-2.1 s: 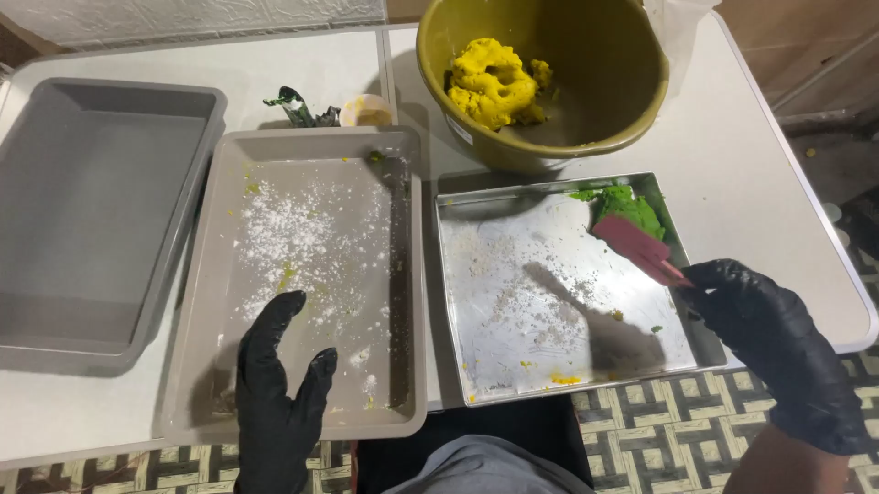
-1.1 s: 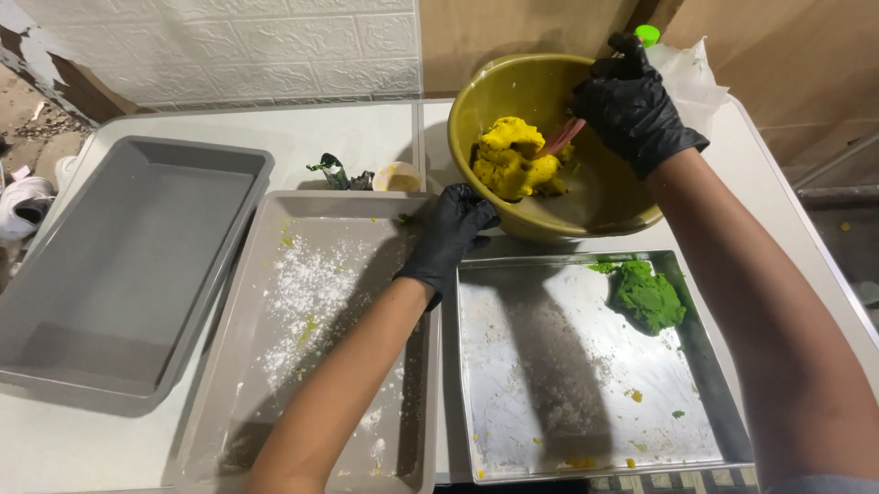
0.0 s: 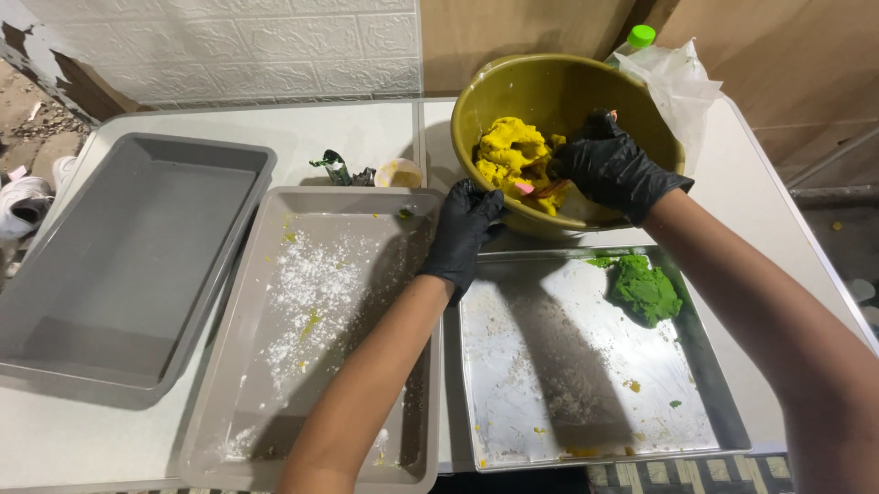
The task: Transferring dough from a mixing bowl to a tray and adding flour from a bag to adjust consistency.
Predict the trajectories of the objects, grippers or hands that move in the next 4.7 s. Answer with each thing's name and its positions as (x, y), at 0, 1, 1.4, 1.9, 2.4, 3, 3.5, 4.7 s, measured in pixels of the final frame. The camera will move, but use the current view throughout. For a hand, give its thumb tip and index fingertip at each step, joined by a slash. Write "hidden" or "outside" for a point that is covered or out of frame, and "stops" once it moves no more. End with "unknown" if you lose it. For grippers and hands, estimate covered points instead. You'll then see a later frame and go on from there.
pink spatula: (544, 182) (553, 198) (540, 182) (555, 176) (549, 196) (557, 187) (554, 188) (553, 175)
main mass of yellow dough: (516, 162) (516, 156) (510, 152) (511, 162) (513, 174) (510, 170) (510, 171) (522, 199)
right hand: (563, 162)/(582, 170) (543, 197)/(547, 186) (532, 175)/(532, 162) (552, 172)/(543, 164) (544, 198)/(537, 183) (567, 185)/(560, 180) (551, 185)/(550, 177) (552, 171)/(549, 162)

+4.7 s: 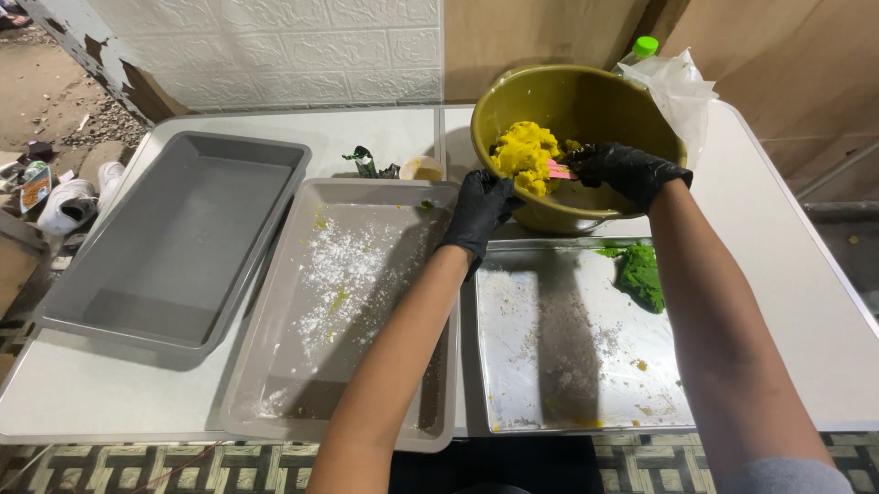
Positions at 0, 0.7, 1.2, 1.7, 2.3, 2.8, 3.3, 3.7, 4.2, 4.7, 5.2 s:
pink spatula: (566, 172) (574, 150) (637, 156) (643, 290) (622, 287) (681, 227) (559, 139) (543, 162) (538, 176) (612, 113) (590, 155)
scooped lump of yellow dough: (525, 151) (525, 138) (574, 135) (578, 279) (556, 292) stops
main mass of yellow dough: (538, 176) (529, 159) (529, 159) (529, 159) (529, 159) (529, 159) (527, 151) (520, 143) (523, 139) stops
left hand: (518, 173)/(509, 171) (520, 173)/(508, 172) (490, 208)/(472, 186) (490, 402)/(488, 378) (505, 425)/(493, 416) (486, 384)/(497, 341) (504, 156)/(498, 141) (506, 154)/(476, 142) stops
right hand: (565, 168)/(562, 160) (581, 150)/(578, 140) (655, 149)/(639, 136) (662, 297)/(649, 299) (646, 288)/(647, 283) (702, 221)/(705, 231) (580, 119)/(585, 126) (537, 157)/(549, 152) (540, 167)/(538, 160) (655, 104)/(644, 108) (605, 143)/(611, 139)

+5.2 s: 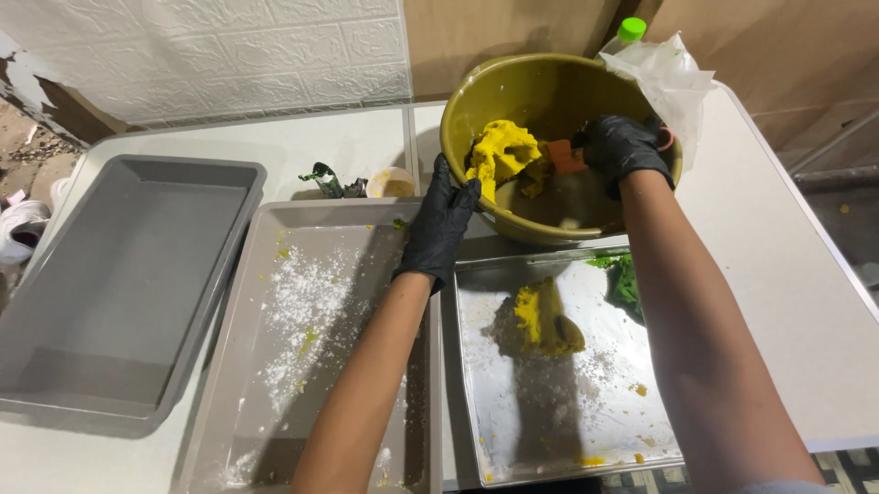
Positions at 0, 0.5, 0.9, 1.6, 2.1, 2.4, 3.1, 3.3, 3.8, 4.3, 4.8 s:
pink spatula: (574, 155) (580, 165) (523, 194) (514, 181) (527, 142) (505, 163) (514, 185) (534, 201) (534, 196) (538, 173) (525, 214)
main mass of yellow dough: (504, 156) (501, 151) (495, 150) (491, 147) (496, 155) (484, 151) (488, 150) (494, 155) stops
left hand: (479, 177)/(443, 151) (476, 178)/(441, 149) (476, 179)/(443, 148) (479, 175)/(443, 146) (471, 181)/(436, 151) (475, 181)/(441, 151) (474, 178)/(439, 149) (479, 182)/(440, 151) (462, 183)/(436, 156) (470, 185)/(437, 150) (476, 183)/(439, 149)
right hand: (590, 142)/(596, 136) (567, 154)/(576, 156) (526, 182)/(525, 173) (519, 181)/(513, 163) (538, 142)/(538, 122) (506, 154)/(498, 145) (530, 191)/(512, 178) (529, 208)/(514, 197) (539, 193)/(519, 178) (534, 170)/(536, 158) (525, 227)/(518, 215)

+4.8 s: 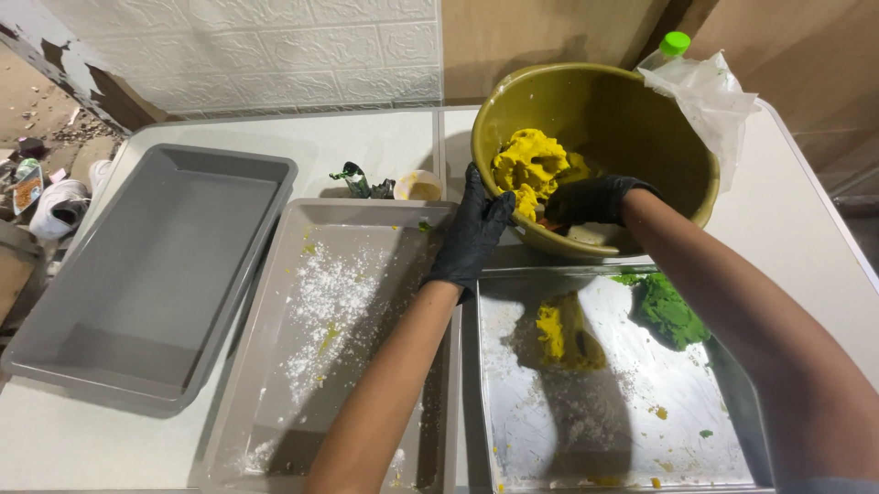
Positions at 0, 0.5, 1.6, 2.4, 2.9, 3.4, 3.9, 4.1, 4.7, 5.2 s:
pink spatula: (552, 224) (522, 187) (567, 137) (549, 181) (541, 194) (540, 193) (543, 157) (553, 152) (543, 158) (535, 189)
left hand: (510, 193)/(474, 156) (504, 186)/(473, 153) (492, 186)/(470, 159) (510, 192)/(476, 159) (516, 191)/(479, 161) stops
right hand: (551, 236)/(544, 223) (539, 182)/(537, 171) (569, 133)/(582, 130) (563, 171)/(557, 163) (530, 183)/(526, 170) (541, 174)/(530, 162) (530, 155)/(532, 144) (540, 141)/(546, 127) (548, 150)/(557, 143) (545, 163)/(534, 174)

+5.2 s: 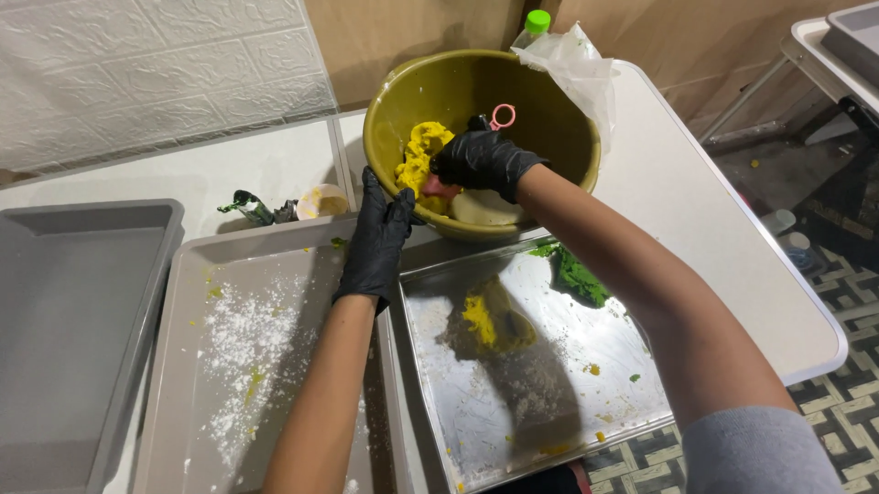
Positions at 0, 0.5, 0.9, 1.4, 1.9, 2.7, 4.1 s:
pink spatula: (444, 181) (441, 163) (471, 137) (438, 171) (442, 193) (444, 165) (523, 333)
main mass of yellow dough: (423, 161) (426, 171) (431, 166) (424, 165) (424, 161) (433, 167) (439, 176)
left hand: (415, 191)/(370, 165) (412, 191)/(369, 170) (411, 193)/(369, 168) (417, 192)/(370, 165) (418, 193)/(372, 166) (409, 195)/(358, 178) (323, 452)/(266, 403)
right hand: (446, 154)/(440, 166) (443, 158)/(438, 140) (463, 131)/(480, 118) (430, 180)/(428, 166) (442, 188)/(433, 175) (448, 160)/(445, 152) (557, 330)/(535, 317)

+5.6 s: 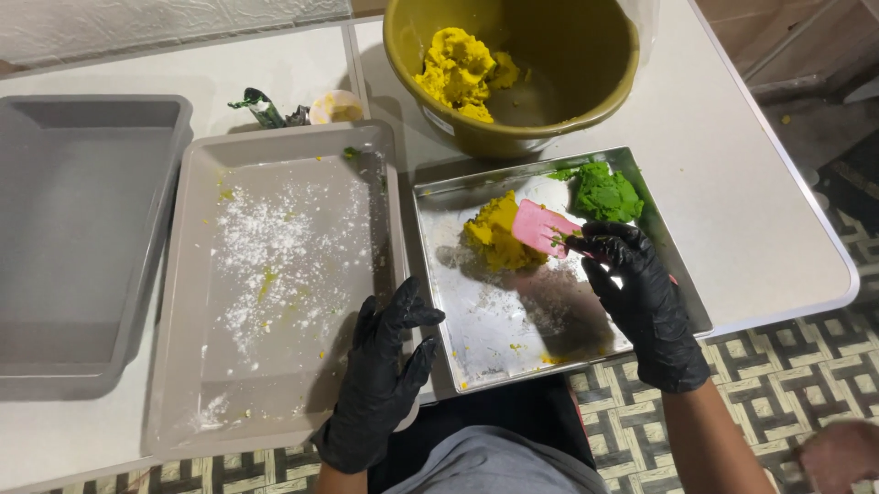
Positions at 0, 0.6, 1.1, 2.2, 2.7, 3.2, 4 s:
pink spatula: (566, 239) (636, 283) (662, 293) stops
scooped lump of yellow dough: (505, 232) (505, 232) (500, 231) (498, 240) (498, 240) (498, 240) (478, 227)
left hand: (432, 339)/(414, 289) (440, 345)/(432, 292) (447, 352)/(454, 301) (567, 415)/(570, 370) unknown
right hand: (588, 256)/(571, 240) (652, 304)/(646, 274) (531, 263)/(529, 236) (581, 238)/(562, 188) (570, 270)/(561, 222) (571, 326)/(572, 279) (491, 231)/(477, 222)

